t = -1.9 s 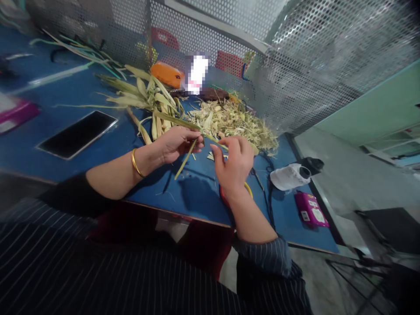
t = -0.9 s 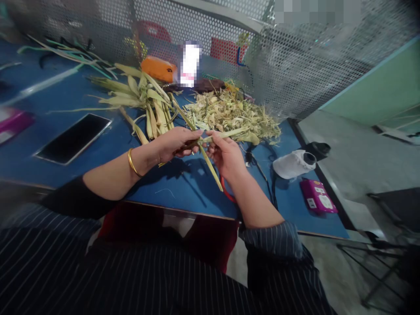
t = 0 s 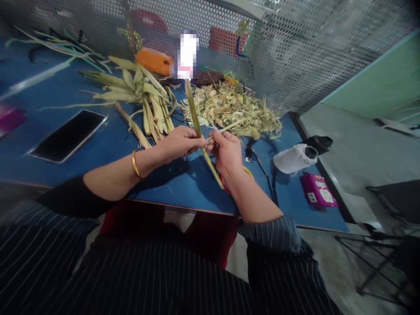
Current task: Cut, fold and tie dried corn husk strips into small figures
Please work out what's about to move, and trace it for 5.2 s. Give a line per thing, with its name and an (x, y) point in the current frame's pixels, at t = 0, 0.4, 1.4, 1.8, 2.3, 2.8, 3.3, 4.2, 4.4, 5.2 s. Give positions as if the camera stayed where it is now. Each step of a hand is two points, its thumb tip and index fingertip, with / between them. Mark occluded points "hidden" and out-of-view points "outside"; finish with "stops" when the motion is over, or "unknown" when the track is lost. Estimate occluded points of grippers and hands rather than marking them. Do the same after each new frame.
knotted corn husk strips: (203, 144) (203, 140) (200, 141) (195, 141) (202, 144) (204, 147) (203, 149) (199, 141) (199, 141) (199, 126)
left hand: (208, 143)/(194, 151) (208, 133)/(198, 146) (206, 138)/(201, 146) (202, 141)/(199, 147) (208, 152)/(203, 160) (210, 152)/(202, 160) (210, 149)/(202, 159) (207, 133)/(204, 147) (207, 136)/(205, 144) (205, 126)/(204, 128)
right hand: (213, 124)/(212, 136) (214, 123)/(212, 134) (251, 110)/(244, 121) (273, 109)/(262, 113) (201, 136)/(207, 141) (211, 129)/(208, 136) (242, 104)/(237, 128) (211, 136)/(207, 140) (214, 130)/(208, 132) (195, 140)/(197, 154)

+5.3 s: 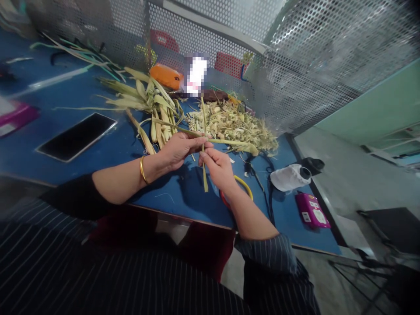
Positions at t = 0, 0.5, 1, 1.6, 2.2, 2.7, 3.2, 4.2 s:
knotted corn husk strips: (205, 139) (204, 138) (200, 133) (207, 147) (210, 141) (203, 122) (199, 130) (199, 126)
left hand: (211, 140)/(209, 141) (207, 135)/(209, 139) (209, 135)/(206, 137) (211, 156)/(194, 162) (214, 155)/(210, 161) (208, 144)/(200, 149) (203, 123)/(205, 131) (203, 123)/(201, 124)
right hand: (200, 152)/(202, 166) (220, 139)/(216, 146) (218, 143)/(209, 151) (207, 150)/(207, 145) (209, 141)/(215, 147) (203, 120)/(208, 130) (208, 136)/(208, 140) (208, 139)/(210, 139)

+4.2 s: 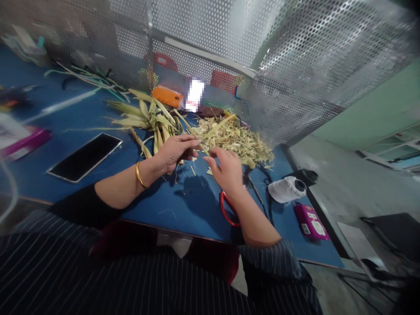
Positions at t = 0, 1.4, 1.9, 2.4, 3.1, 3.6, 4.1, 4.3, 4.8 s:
knotted corn husk strips: (198, 145) (209, 165) (198, 154) (196, 152) (200, 152) (207, 158) (196, 152) (197, 155) (206, 159)
left hand: (202, 143)/(200, 142) (208, 170)/(204, 178) (203, 150)/(197, 159) (197, 152)/(194, 153) (207, 154)/(204, 156) (211, 159)/(208, 159) (199, 151)/(198, 147) (202, 154)/(201, 150) (208, 164)/(206, 165)
right hand: (207, 157)/(209, 156) (219, 145)/(217, 150) (200, 167)/(196, 163) (205, 163)/(201, 160) (190, 173)/(186, 172) (212, 154)/(214, 159) (205, 165)/(197, 159) (199, 167)/(194, 166) (211, 156)/(215, 163)

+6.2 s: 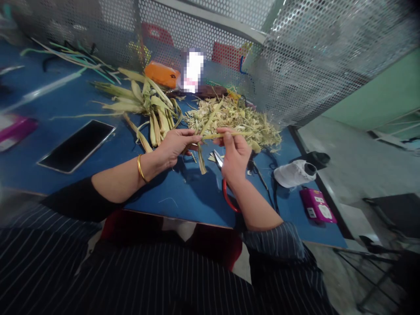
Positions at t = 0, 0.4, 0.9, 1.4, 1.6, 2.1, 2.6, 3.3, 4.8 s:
knotted corn husk strips: (201, 139) (200, 143) (204, 144) (209, 150) (210, 155) (210, 164) (212, 165) (207, 153) (199, 141)
left hand: (205, 139)/(201, 137) (204, 143)/(201, 141) (202, 147)/(205, 147) (205, 151)/(210, 153) (208, 160)/(210, 164) (206, 170)/(206, 174) (212, 171)/(197, 172) (213, 160)/(204, 166) (211, 142)/(202, 148)
right hand: (225, 133)/(219, 133) (210, 142)/(211, 151) (209, 145)/(213, 148) (215, 141)/(216, 147) (217, 146)/(217, 150) (217, 139)/(220, 145) (218, 138)/(220, 145) (217, 137)/(215, 140) (189, 169)/(191, 172)

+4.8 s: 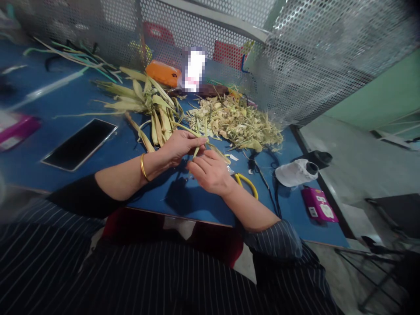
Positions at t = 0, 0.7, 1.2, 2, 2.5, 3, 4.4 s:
knotted corn husk strips: (201, 140) (200, 136) (198, 139) (210, 161) (209, 165) (208, 165) (211, 152)
left hand: (212, 141)/(204, 147) (209, 137)/(200, 142) (207, 139)/(197, 142) (214, 164)/(209, 170) (213, 168)/(206, 174) (212, 172)/(205, 177) (215, 151)/(207, 158)
right hand: (191, 167)/(192, 171) (205, 147)/(207, 154) (201, 154)/(203, 162) (216, 153)/(214, 153) (212, 157)/(207, 157) (208, 151)/(211, 155) (222, 134)/(218, 141)

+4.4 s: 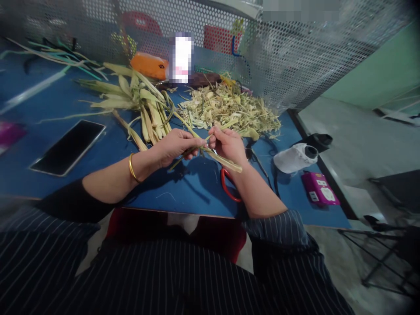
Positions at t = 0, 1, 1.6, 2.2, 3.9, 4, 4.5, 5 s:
knotted corn husk strips: (203, 144) (197, 127) (191, 122) (202, 130) (199, 144) (202, 148) (203, 155) (205, 159)
left hand: (208, 142)/(200, 151) (204, 130)/(202, 131) (198, 119)/(196, 124) (205, 133)/(206, 138) (203, 147)/(199, 151) (206, 154)/(197, 162) (206, 161)/(201, 168) (205, 162)/(204, 168)
right hand: (213, 124)/(211, 132) (198, 142)/(198, 156) (190, 151)/(193, 163) (190, 155)/(192, 164) (210, 135)/(208, 128) (203, 143)/(200, 139) (205, 144)/(203, 150) (210, 133)/(208, 145)

